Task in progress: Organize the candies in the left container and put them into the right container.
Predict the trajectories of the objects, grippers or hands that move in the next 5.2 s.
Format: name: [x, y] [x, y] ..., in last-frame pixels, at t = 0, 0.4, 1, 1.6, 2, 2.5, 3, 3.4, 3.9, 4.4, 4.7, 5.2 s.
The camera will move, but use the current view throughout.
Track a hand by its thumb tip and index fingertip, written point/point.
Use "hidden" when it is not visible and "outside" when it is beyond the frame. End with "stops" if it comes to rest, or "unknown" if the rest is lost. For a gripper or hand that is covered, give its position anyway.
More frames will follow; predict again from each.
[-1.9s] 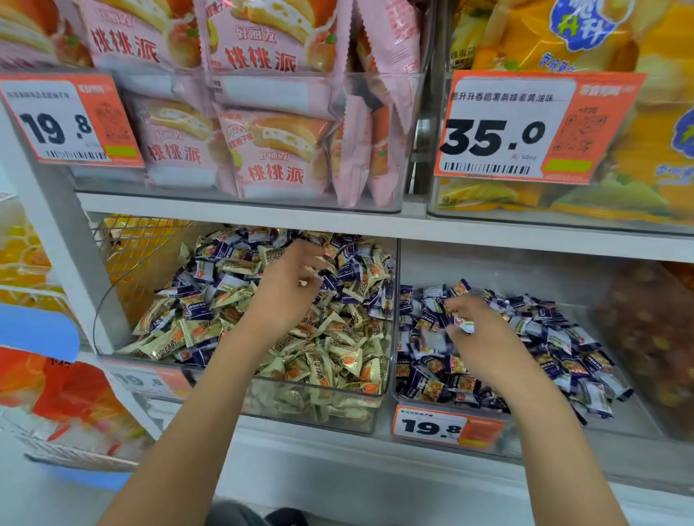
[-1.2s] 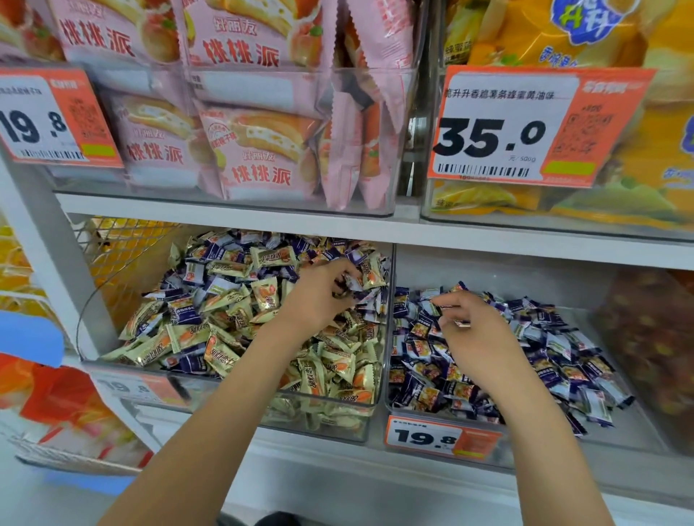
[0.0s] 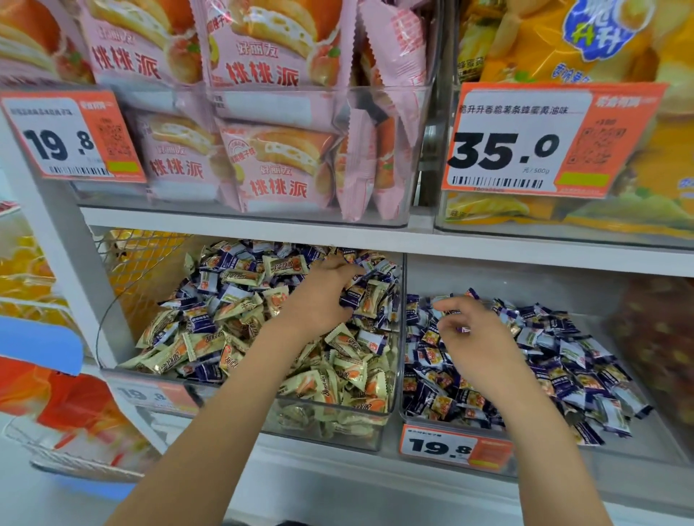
purple and white wrapped candy: hidden hidden hidden hidden hidden [356, 331] [360, 334] [374, 276] [427, 298] hidden hidden hidden
purple and white wrapped candy: hidden hidden hidden hidden hidden hidden hidden hidden hidden [360, 317] [355, 315] [387, 282]
left hand: [349, 310]/[364, 265] [364, 312]/[369, 257] [377, 272]/[363, 258] [448, 309]/[439, 257] [362, 371]/[371, 319] [354, 361]/[368, 319] [370, 352]/[375, 334] [382, 280]/[383, 265] [423, 291]/[430, 276] [358, 332]/[375, 291] [354, 321]/[363, 302] [401, 292]/[399, 274]
right hand: [443, 324]/[427, 306] [433, 315]/[419, 297] [424, 284]/[425, 258] [483, 299]/[467, 279] [492, 304]/[466, 292] [472, 307]/[447, 297] [454, 307]/[432, 297] [372, 317]/[385, 279] [419, 306]/[414, 297] [473, 331]/[442, 306] [462, 330]/[431, 317] [422, 288]/[420, 262]

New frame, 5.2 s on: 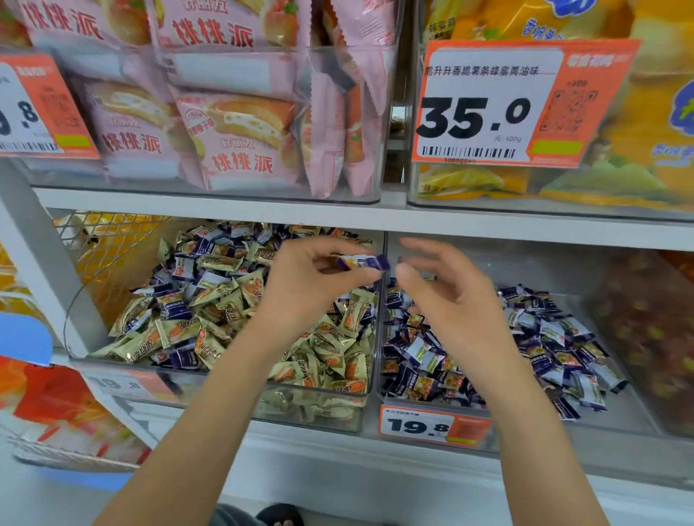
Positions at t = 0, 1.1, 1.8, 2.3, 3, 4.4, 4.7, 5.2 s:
purple and white wrapped candy: hidden hidden [307, 262] [382, 275] hidden hidden hidden hidden
purple and white wrapped candy: hidden hidden hidden hidden hidden [352, 296] [438, 307] hidden
left hand: [377, 273]/[376, 254] [327, 319]/[337, 268] [334, 269]/[319, 277] [400, 280]/[407, 260] [421, 326]/[427, 241] [344, 296]/[342, 286] [329, 332]/[329, 312] [276, 282]/[279, 261]
right hand: [397, 268]/[396, 241] [415, 290]/[401, 286] [403, 288]/[389, 279] [400, 266]/[396, 252] [461, 296]/[450, 262] [355, 295]/[348, 283] [436, 286]/[430, 283] [427, 291]/[418, 285]

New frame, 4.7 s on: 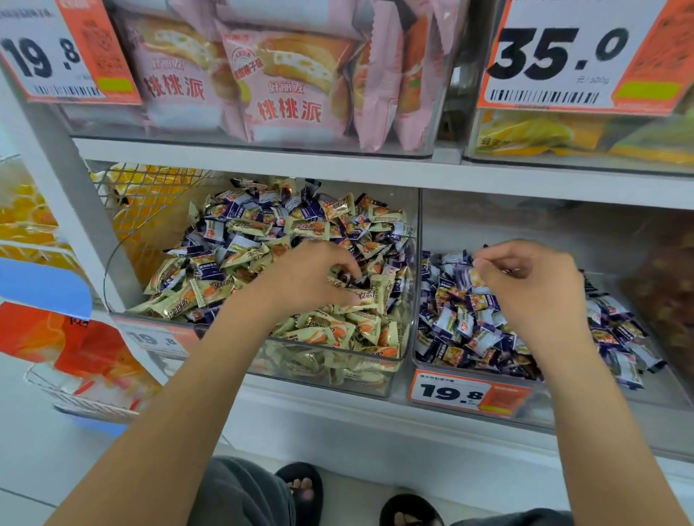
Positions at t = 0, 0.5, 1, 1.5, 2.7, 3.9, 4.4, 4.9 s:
purple and white wrapped candy: hidden hidden hidden hidden hidden [365, 247] [503, 265] hidden
left hand: [361, 299]/[360, 279] [307, 247]/[310, 227] [372, 304]/[371, 255] [359, 235]/[357, 228] [378, 310]/[382, 257] [370, 249]/[381, 226] [361, 297]/[355, 295] [357, 306]/[347, 298]
right hand: [477, 255]/[471, 251] [466, 260]/[457, 253] [450, 263]/[439, 257] [452, 258]/[444, 251] [435, 281]/[437, 256] [426, 260]/[417, 235] [484, 253]/[481, 227] [464, 264]/[454, 247]

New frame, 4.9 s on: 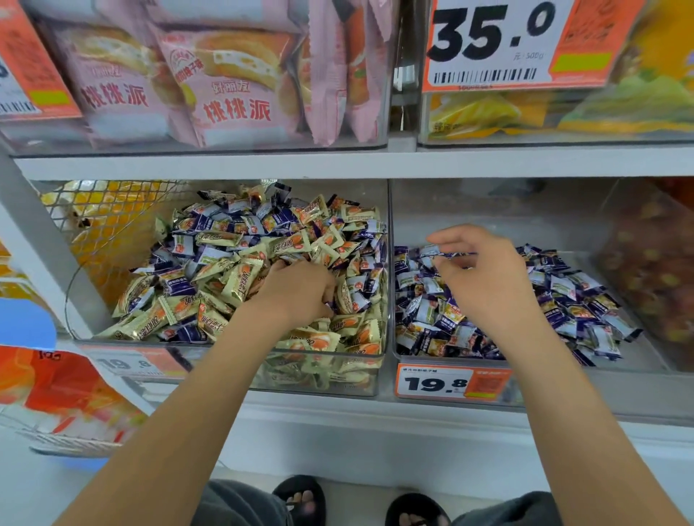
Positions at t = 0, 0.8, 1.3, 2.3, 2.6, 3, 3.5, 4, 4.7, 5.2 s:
bunch of purple wrapped candies: hidden hidden hidden [429, 243] [466, 254] [446, 253] hidden hidden hidden hidden
bunch of purple wrapped candies: hidden hidden hidden hidden hidden hidden [358, 278] [324, 255] [331, 251] [366, 241]
left hand: [337, 307]/[327, 300] [332, 285]/[352, 277] [363, 317]/[364, 283] [402, 272]/[434, 200] [338, 255]/[356, 240] [375, 308]/[376, 248] [365, 290]/[370, 274] [347, 274]/[359, 251] [352, 291]/[355, 255] [357, 288]/[329, 252]
right hand: [436, 253]/[424, 237] [455, 237]/[447, 218] [448, 240]/[439, 223] [433, 223]/[430, 198] [441, 257]/[448, 231] [427, 250]/[431, 226] [423, 255]/[419, 239] [334, 263]/[341, 223] [313, 262]/[331, 246] [345, 244]/[352, 232]

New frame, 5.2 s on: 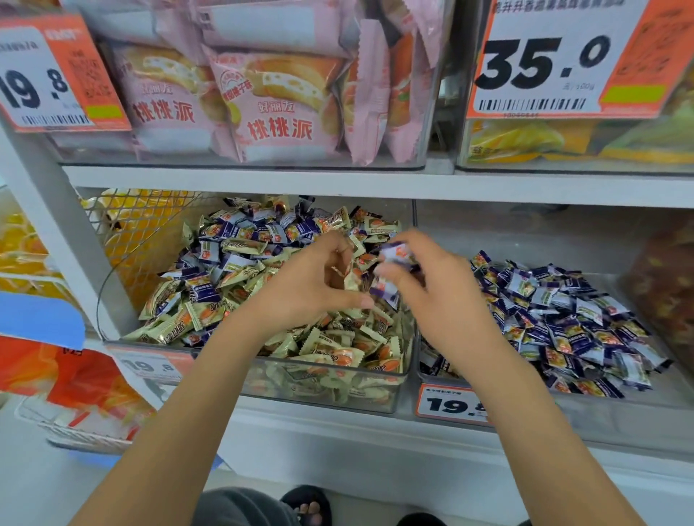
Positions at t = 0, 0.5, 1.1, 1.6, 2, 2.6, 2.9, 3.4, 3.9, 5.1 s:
bunch of purple wrapped candies: [394, 258] [468, 277] hidden hidden hidden hidden hidden hidden hidden hidden
purple and white wrapped candy: hidden hidden hidden [422, 253] [487, 265] hidden hidden hidden hidden hidden
purple and white wrapped candy: hidden hidden hidden hidden hidden [395, 262] [385, 246] [411, 264] [489, 260] hidden
left hand: [382, 304]/[354, 266] [379, 306]/[392, 281] [391, 291]/[393, 296] [413, 256]/[419, 264] [394, 287]/[401, 234] [386, 253]/[384, 245] [378, 240]/[377, 246] [436, 267]/[426, 231] [355, 262]/[353, 215] [369, 292]/[384, 245]
right hand: [373, 261]/[380, 248] [448, 267]/[450, 257] [438, 272]/[437, 264] [425, 256]/[425, 243] [466, 261]/[474, 243] [449, 274]/[449, 255] [440, 228]/[438, 216] [418, 234]/[407, 227] [475, 263]/[474, 244] [447, 273]/[460, 245]

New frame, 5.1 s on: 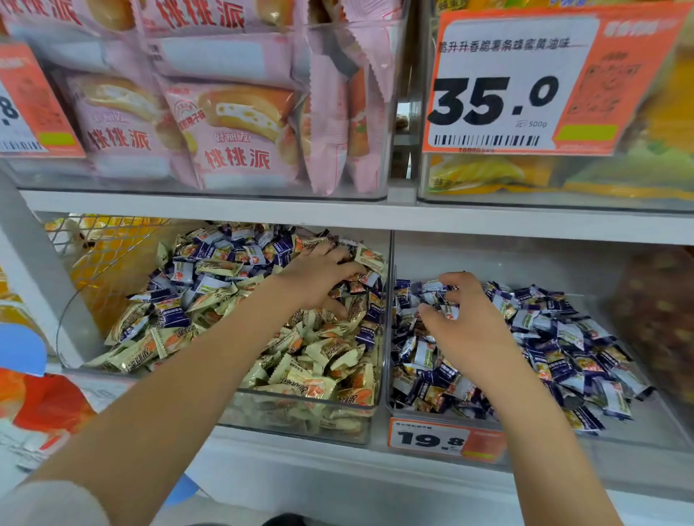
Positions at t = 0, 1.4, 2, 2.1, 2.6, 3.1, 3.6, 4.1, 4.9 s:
purple and white wrapped candy: hidden [350, 282] [447, 301] [445, 298] [440, 298] hidden hidden hidden hidden
bunch of purple wrapped candies: hidden hidden hidden hidden hidden [351, 267] [328, 242] [318, 265] [322, 286]
left hand: [347, 314]/[364, 265] [330, 300]/[341, 254] [316, 310]/[292, 344] [320, 302]/[278, 337] [332, 289]/[329, 225] [351, 288]/[356, 253] [335, 244]/[332, 225] [333, 268]/[331, 251] [349, 308]/[333, 251]
right hand: [421, 298]/[436, 269] [332, 284]/[328, 262] [430, 304]/[435, 282] [427, 298]/[429, 276] [425, 294]/[425, 273] [400, 292]/[401, 272] [406, 288]/[400, 269] [315, 283]/[331, 230] [355, 276]/[327, 268]

